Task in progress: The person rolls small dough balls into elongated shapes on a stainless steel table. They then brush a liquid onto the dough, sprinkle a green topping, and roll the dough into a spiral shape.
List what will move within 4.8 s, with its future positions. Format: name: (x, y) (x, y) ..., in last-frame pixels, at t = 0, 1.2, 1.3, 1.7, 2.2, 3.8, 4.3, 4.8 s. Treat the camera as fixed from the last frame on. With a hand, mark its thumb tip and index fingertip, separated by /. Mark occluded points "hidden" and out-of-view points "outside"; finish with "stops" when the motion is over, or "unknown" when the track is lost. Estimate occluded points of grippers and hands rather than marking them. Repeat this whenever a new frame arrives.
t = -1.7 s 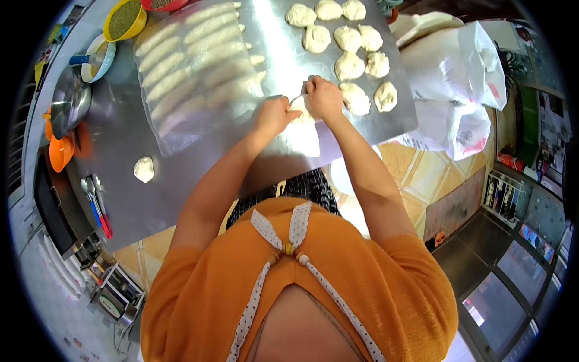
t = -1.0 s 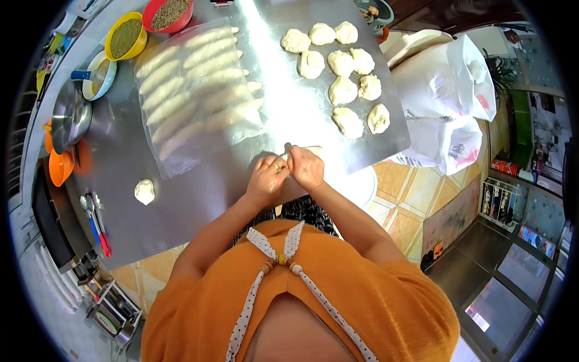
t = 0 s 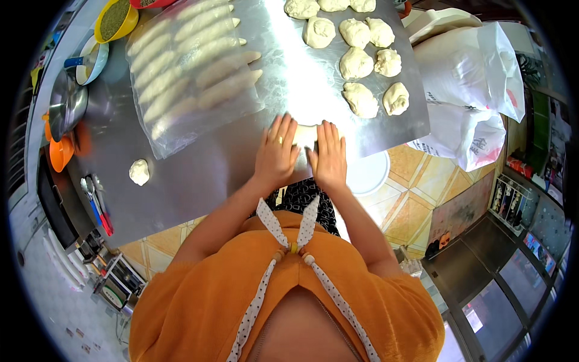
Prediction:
pale dough piece: (306, 135) (296, 152) (302, 111) outside stops
pale dough piece: (301, 7) (301, 7) (301, 7) (301, 7) (286, 22) (305, 128) (311, 117) outside
left hand: (297, 145)/(295, 120) (277, 152)/(292, 139) (275, 120)/(292, 105) outside (299, 35)/(285, 24) (307, 139)/(305, 113) (288, 127)/(296, 106) outside
right hand: (309, 150)/(321, 125) (313, 154)/(303, 143) (322, 110)/(311, 99) outside (292, 6)/(299, 13) (304, 131)/(308, 107) (328, 122)/(321, 106) outside

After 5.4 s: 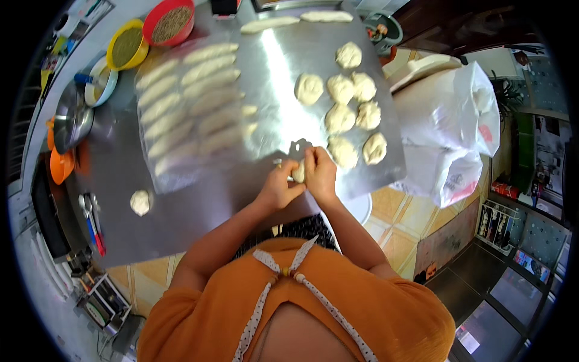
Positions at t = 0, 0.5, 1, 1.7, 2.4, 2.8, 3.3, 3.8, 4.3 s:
pale dough piece: (299, 171) (285, 193) (281, 176) (290, 173) (301, 169) (278, 35) stops
pale dough piece: (349, 55) (349, 55) (349, 55) (349, 55) (349, 55) (349, 55) (351, 73) (291, 183) (283, 175)
left hand: (305, 188)/(299, 170) (291, 193)/(284, 184) (289, 199)/(282, 197) (295, 137)/(295, 120) (284, 174)/(292, 159) (264, 45)/(262, 34) (261, 104)/(257, 79) (295, 188)/(290, 171) (290, 178)/(276, 163)
right hand: (306, 152)/(308, 153) (287, 169)/(288, 170) (290, 163)/(293, 165) (290, 131)/(296, 116) (313, 176)/(309, 162) (296, 38)/(291, 30) (346, 77)/(343, 68) (302, 156)/(304, 156) (286, 146)/(288, 146)

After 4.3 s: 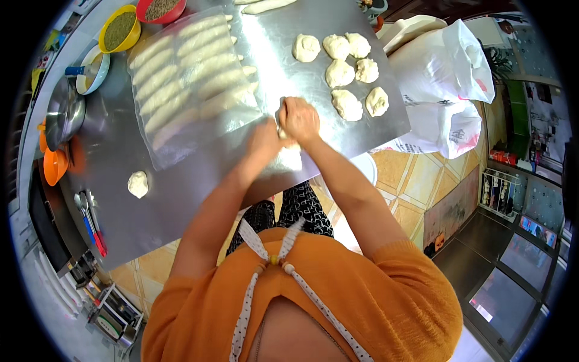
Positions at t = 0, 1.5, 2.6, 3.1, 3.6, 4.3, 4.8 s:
pale dough piece: (285, 136) (296, 89) outside stops
pale dough piece: (306, 48) (306, 48) (305, 52) (290, 148) (283, 141) (289, 112) (294, 92)
left hand: (292, 139)/(276, 127) (292, 58)/(282, 39) (305, 64)/(308, 46) (290, 160)/(284, 144) (292, 147)/(283, 140) (308, 132)/(305, 107) (291, 68)/(287, 50)
right hand: (285, 106)/(287, 106) (300, 59)/(305, 43) (336, 33)/(334, 26) (294, 129)/(297, 129) (279, 106)/(282, 107) (297, 124)/(303, 104) (297, 76)/(303, 60)

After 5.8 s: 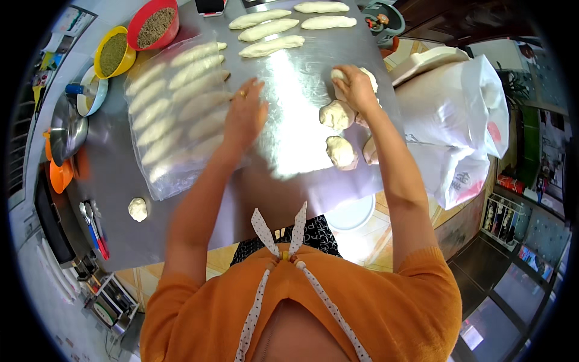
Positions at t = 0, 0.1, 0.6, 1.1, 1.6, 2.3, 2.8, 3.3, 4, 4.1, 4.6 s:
pale dough piece: (342, 80) (322, 98) (285, 181) (276, 170) (280, 169) (281, 178) (293, 164) (335, 39) stops
pale dough piece: (369, 80) (369, 80) (369, 80) (369, 80) (369, 80) (369, 80) (369, 80) (369, 80) (285, 194) (290, 197) (281, 178)
left hand: (264, 105)/(262, 85) (267, 137)/(264, 113) (288, 186)/(281, 169) (289, 170)/(271, 154) (284, 173)/(275, 158) (305, 181)/(304, 156) (288, 165)/(283, 140) (319, 45)/(321, 36) (279, 189)/(280, 168) (285, 201)/(286, 183) (290, 185)/(286, 179)
right hand: (334, 84)/(334, 70) (319, 104)/(316, 90) (292, 149)/(293, 147) (282, 139)/(284, 136) (282, 133)/(288, 135) (287, 178)/(297, 155) (295, 165)/(296, 145) (348, 43)/(343, 35) (294, 192)/(279, 185) (293, 202)/(289, 185) (287, 162)/(289, 163)

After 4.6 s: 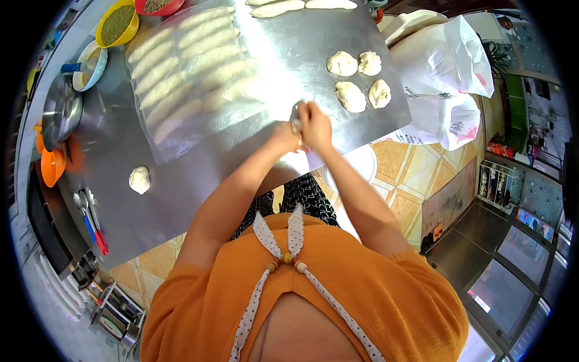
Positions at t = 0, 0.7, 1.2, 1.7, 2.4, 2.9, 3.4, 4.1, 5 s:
pale dough piece: (297, 126) (295, 103) (305, 89) (308, 64) (296, 19) stops
pale dough piece: (342, 63) (342, 63) (342, 63) (342, 63) (317, 92) (301, 113) (291, 102) (306, 119) (345, 17)
left hand: (304, 136)/(298, 133) (291, 95)/(292, 87) (305, 60)/(300, 40) (290, 80)/(293, 63) (297, 113)/(296, 90) (303, 122)/(291, 111) (295, 113)/(287, 103) (310, 132)/(302, 107) (335, 25)/(337, 16)
right hand: (300, 112)/(302, 114) (294, 83)/(297, 77) (305, 60)/(309, 43) (324, 68)/(322, 59) (319, 99)/(309, 90) (301, 84)/(302, 84) (295, 81)/(298, 82) (306, 122)/(312, 102) (354, 24)/(353, 13)

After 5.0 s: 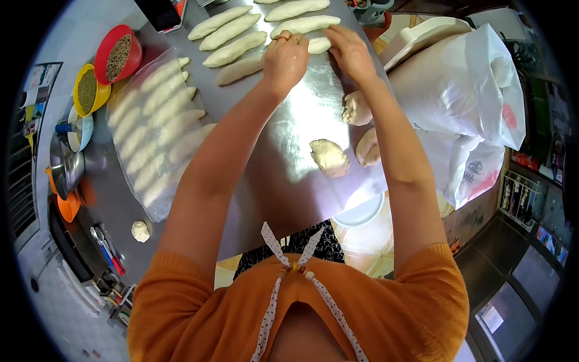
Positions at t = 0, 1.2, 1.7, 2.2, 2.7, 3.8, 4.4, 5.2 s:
pale dough piece: (356, 109) (274, 200) (264, 194) (280, 176) (277, 171) (266, 79) stops
pale dough piece: (329, 157) (329, 157) (329, 157) (329, 157) (329, 157) (289, 187) (293, 172) (276, 159)
left hand: (307, 57)/(309, 44) (280, 198)/(278, 194) (260, 199)/(264, 192) (280, 177)/(273, 154) (264, 176)/(267, 160) (294, 183)/(280, 168) (295, 182)/(283, 174) (274, 156)/(278, 144)
right hand: (334, 50)/(331, 35) (270, 171)/(274, 173) (266, 175)/(269, 173) (282, 176)/(285, 153) (293, 170)/(281, 154) (287, 150)/(292, 149) (300, 144)/(304, 143) (282, 134)/(284, 127)

